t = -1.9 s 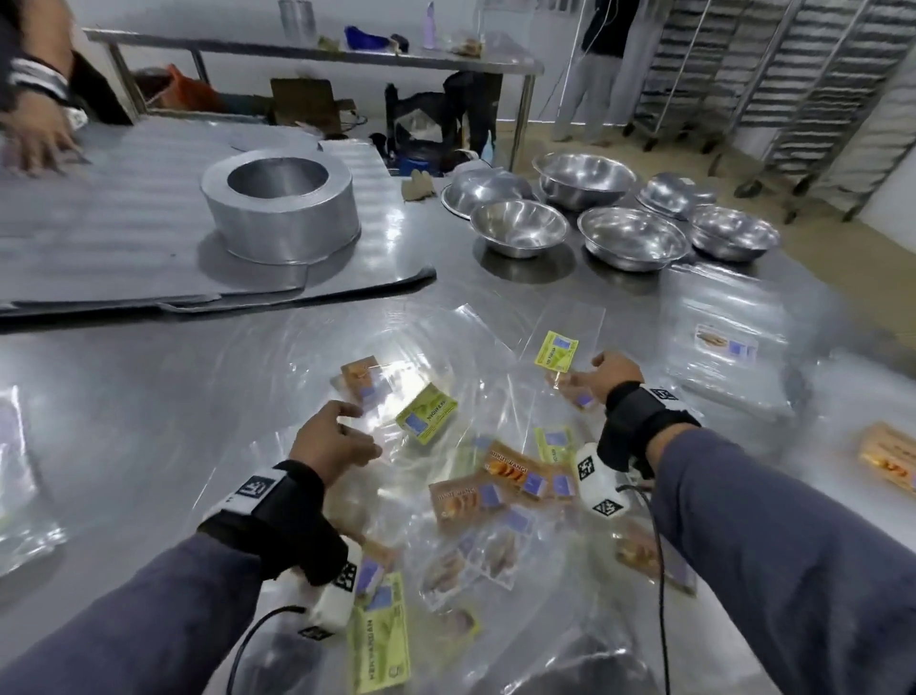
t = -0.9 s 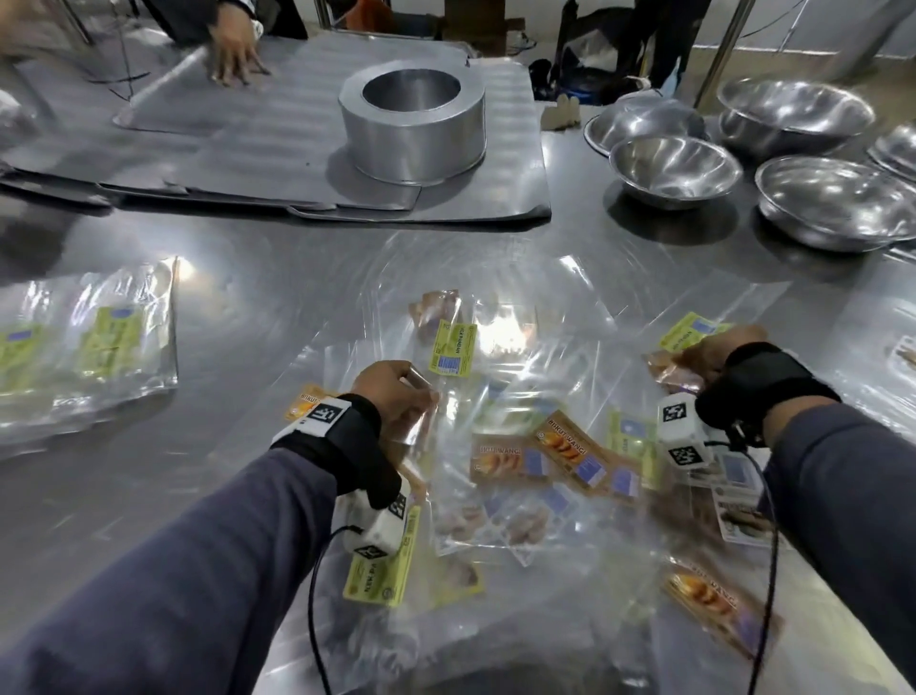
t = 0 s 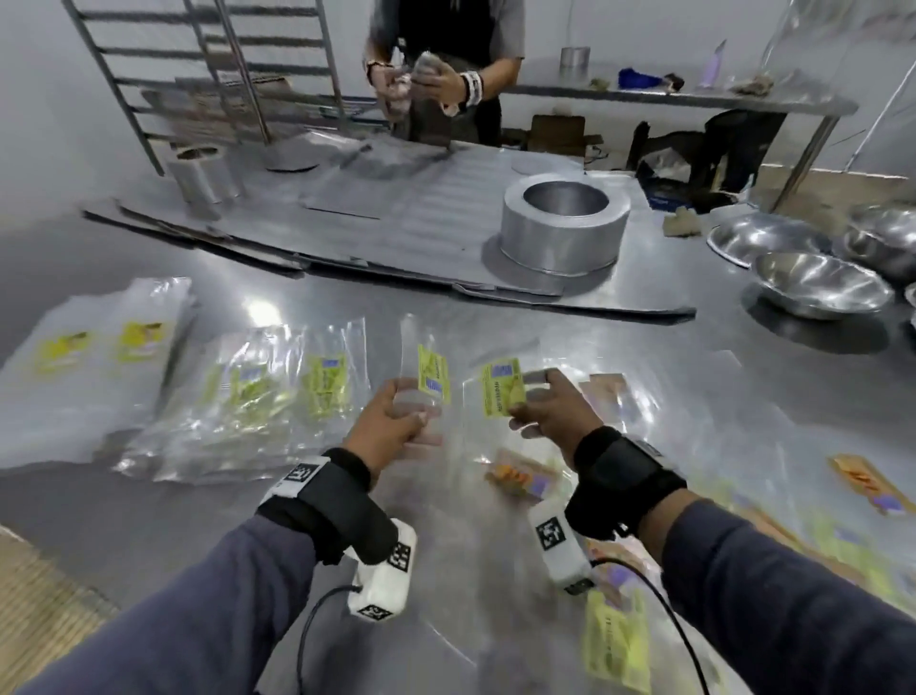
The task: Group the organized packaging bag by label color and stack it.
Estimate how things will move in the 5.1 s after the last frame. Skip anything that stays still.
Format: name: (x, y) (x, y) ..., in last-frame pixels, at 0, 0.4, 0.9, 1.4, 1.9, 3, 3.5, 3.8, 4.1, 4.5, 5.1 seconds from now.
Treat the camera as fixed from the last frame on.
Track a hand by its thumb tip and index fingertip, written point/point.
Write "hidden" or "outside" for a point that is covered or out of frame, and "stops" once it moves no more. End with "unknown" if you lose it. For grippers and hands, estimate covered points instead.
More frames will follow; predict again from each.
clear bag with green label: (429, 384) (272, 364) (268, 385) (277, 371) (233, 345) (344, 379) stops
clear bag with green label: (501, 393) (324, 360) (314, 378) (267, 383) stops
clear bags with orange labels: (521, 474) (521, 474) (521, 474) (521, 474) (521, 474) (521, 474) (521, 474) (521, 474) (520, 483) (494, 473) (489, 479)
clear bag with orange label: (610, 396) (610, 396) (610, 396) (610, 396) (610, 396) (610, 396) (610, 396) (610, 396) (610, 396) (610, 396) (574, 382)
left hand: (429, 419)/(426, 389) (247, 386)/(239, 350) (242, 405)/(239, 384) (192, 370)/(208, 322) (168, 331)/(92, 254) (429, 434)/(419, 387) (526, 499)/(493, 443) (509, 498)/(458, 443) (490, 492)/(468, 467) (465, 464)/(450, 473) (455, 458)/(450, 471)
right hand: (517, 412)/(529, 386) (347, 390)/(361, 364) (321, 402)/(338, 383) (280, 364)/(285, 298) (282, 336)/(269, 340) (462, 446)/(491, 401) (651, 588)/(692, 517) (652, 584)/(688, 508) (656, 580)/(682, 503) (572, 437)/(603, 408) (566, 407)/(564, 410)

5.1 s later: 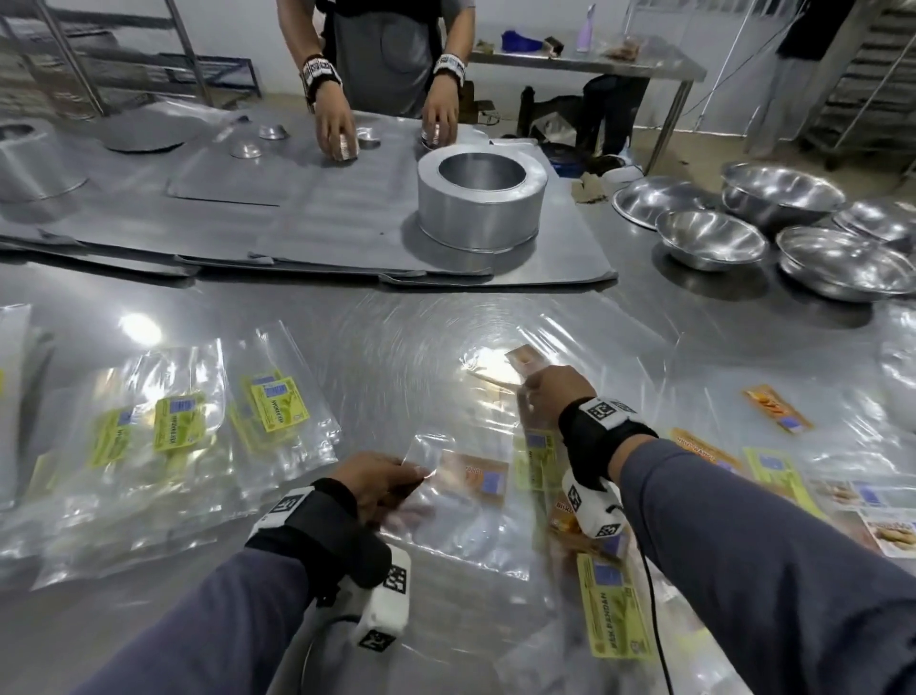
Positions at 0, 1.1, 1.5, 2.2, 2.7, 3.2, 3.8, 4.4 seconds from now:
clear bags with orange labels: (469, 487) (484, 409) (512, 458) (500, 480) (499, 469) (489, 470) (448, 458) (447, 488)
clear bag with orange label: (704, 453) (704, 453) (684, 451) (690, 472) (674, 471) (498, 473) hidden hidden
clear bag with orange label: (575, 527) (575, 527) (575, 527) (575, 527) (575, 527) (575, 527) (591, 513) (588, 511)
left hand: (426, 470)/(424, 485) (452, 419)/(455, 396) (465, 491)/(472, 463) (490, 462)/(486, 467) (448, 491)/(463, 471) (445, 479)/(449, 459) (405, 466)/(408, 450) (393, 499)/(409, 474)
right hand: (528, 393)/(524, 395) (626, 491)/(641, 461) (655, 480)/(650, 466) (506, 529)/(502, 480) (642, 487)/(644, 453) (526, 443)/(537, 465) (597, 550)/(589, 494) (579, 476)/(582, 449)

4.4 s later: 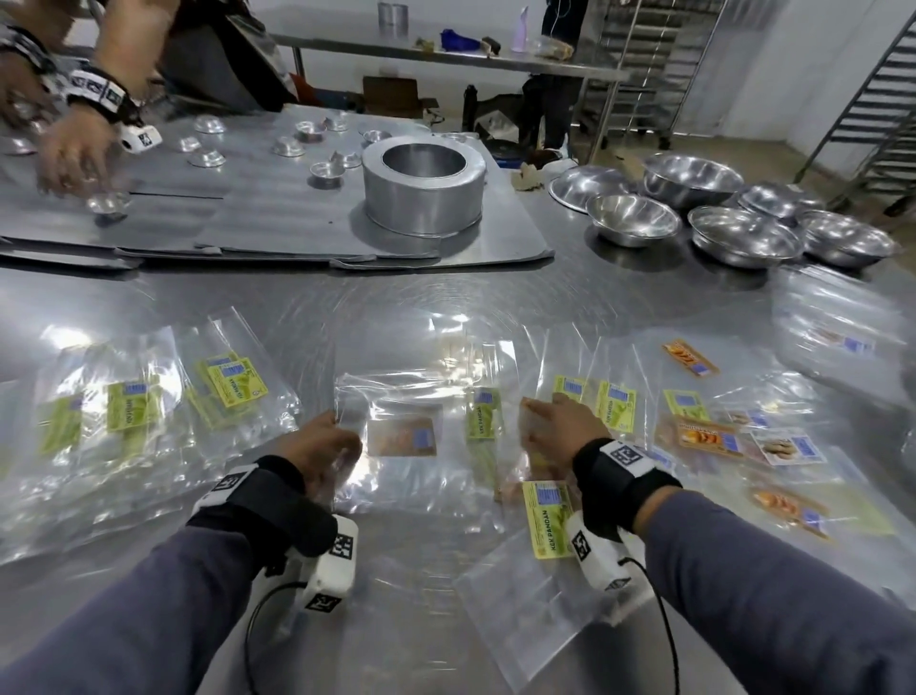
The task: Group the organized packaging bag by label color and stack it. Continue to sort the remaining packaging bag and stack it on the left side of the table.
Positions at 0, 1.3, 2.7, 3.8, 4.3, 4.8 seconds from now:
clear bags with orange labels: (404, 440) (557, 424) (579, 424) (594, 398) (848, 348) outside
left hand: (354, 455)/(367, 430) (547, 440)/(547, 412) (574, 436)/(557, 425) (607, 410)/(590, 377) (888, 358)/(914, 338) outside
right hand: (522, 423)/(525, 402) (684, 465)/(689, 428) (677, 384)/(678, 375) (671, 403)/(676, 409) outside outside

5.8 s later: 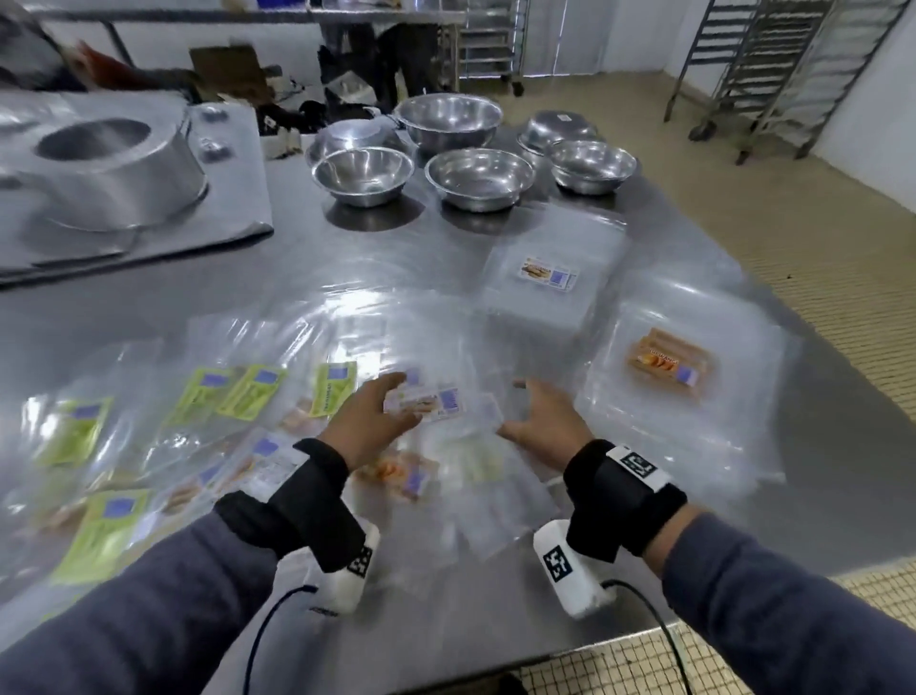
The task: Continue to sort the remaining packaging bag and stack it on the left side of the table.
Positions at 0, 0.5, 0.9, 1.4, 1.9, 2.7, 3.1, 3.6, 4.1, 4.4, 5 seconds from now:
clear bag with green label: (334, 388) (334, 388) (316, 376) (294, 365) (318, 369) (319, 366) (310, 366) (313, 367) (314, 364) (266, 356) outside
clear bags with green labels: (74, 431) (74, 431) (74, 431) (74, 431) (74, 431) outside (61, 437) (108, 439) (115, 422) (91, 415) outside
left hand: (413, 413)/(401, 373) (241, 442)/(227, 404) (250, 438)/(252, 418) (175, 410)/(167, 381) (216, 396)/(174, 373) outside (114, 536)/(56, 530) (115, 443)/(67, 439) (76, 423)/(76, 415) (81, 413)/(67, 396) outside
right hand: (493, 423)/(510, 381) (337, 431)/(371, 387) (320, 391)/(358, 346) (314, 368)/(312, 359) (339, 370)/(335, 367) (334, 368)/(345, 366) (331, 363)/(335, 368) (337, 368)/(345, 373) (342, 365)/(349, 372) (302, 351)/(287, 351) outside

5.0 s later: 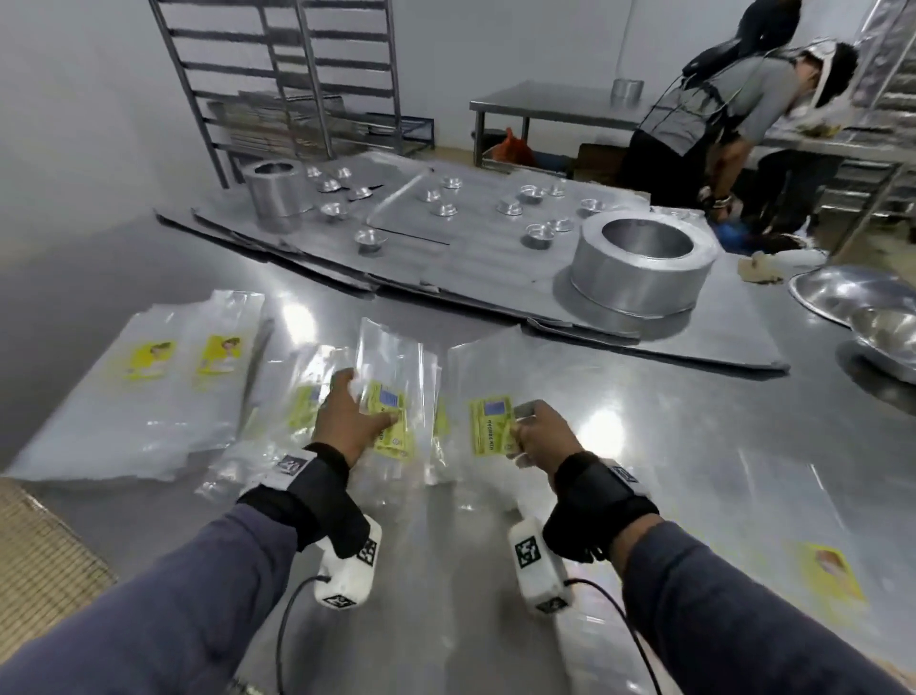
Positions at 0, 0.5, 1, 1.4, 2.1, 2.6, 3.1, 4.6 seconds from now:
clear bag with green label: (491, 426) (418, 410) stops
clear bags with green labels: (386, 418) (325, 413) (325, 417) (325, 417) (325, 417) (325, 417) (325, 417) hidden
clear bags with white labels: outside outside outside outside outside (857, 660) (747, 593) (823, 604)
left hand: (393, 415)/(355, 372) (324, 411)/(284, 364) (376, 441)/(357, 401) (575, 604)/(558, 549) outside/(644, 655) (640, 613)/(617, 556) (669, 585)/(670, 587) (772, 617)/(762, 565)
right hand: (516, 428)/(511, 418) (433, 410)/(449, 389) (477, 461)/(505, 427) (666, 653)/(681, 578) outside/(793, 684) (734, 683)/(748, 606) (781, 675)/(785, 629) outside

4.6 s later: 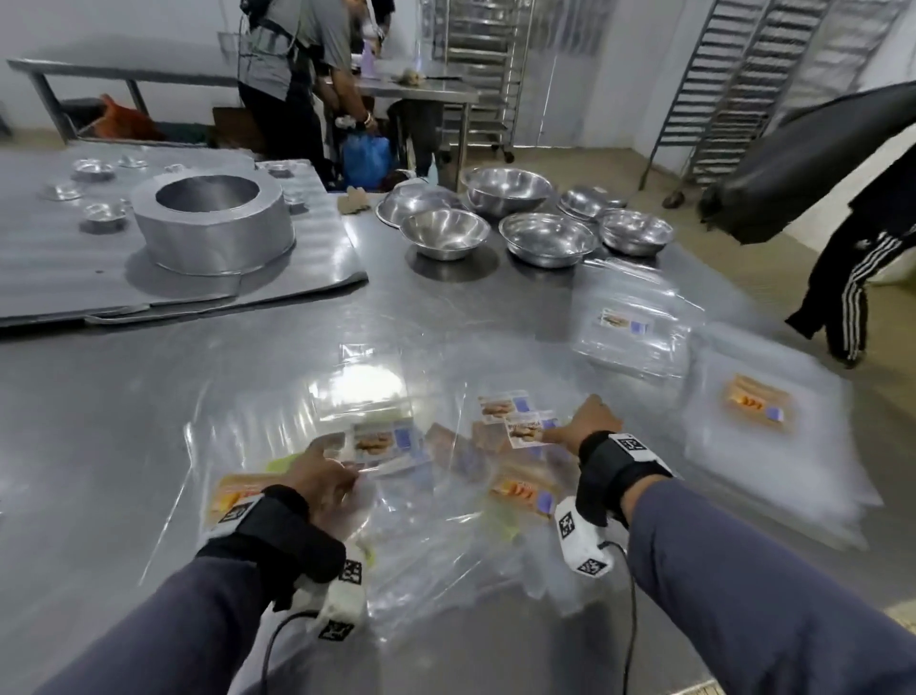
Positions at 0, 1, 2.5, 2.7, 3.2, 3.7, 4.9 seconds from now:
clear bags with white labels: (382, 446) (387, 441) (493, 360) (576, 323) (647, 289) (637, 326) (628, 332)
clear bag with white label: (532, 428) (482, 414) hidden hidden hidden hidden hidden
clear bag with orange label: (487, 437) (487, 437) (487, 437) (487, 437) hidden hidden (511, 439)
left hand: (351, 477)/(348, 442) (348, 481)/(348, 444) (447, 373)/(450, 328) (523, 333)/(525, 308) (606, 292)/(597, 265) (606, 327)/(582, 312) (487, 486)/(471, 444)
right hand: (537, 436)/(587, 406) (503, 401)/(513, 399) (518, 355)/(517, 364) (604, 323)/(599, 315) (685, 301)/(698, 279) (656, 335)/(675, 324) (550, 444)/(574, 409)

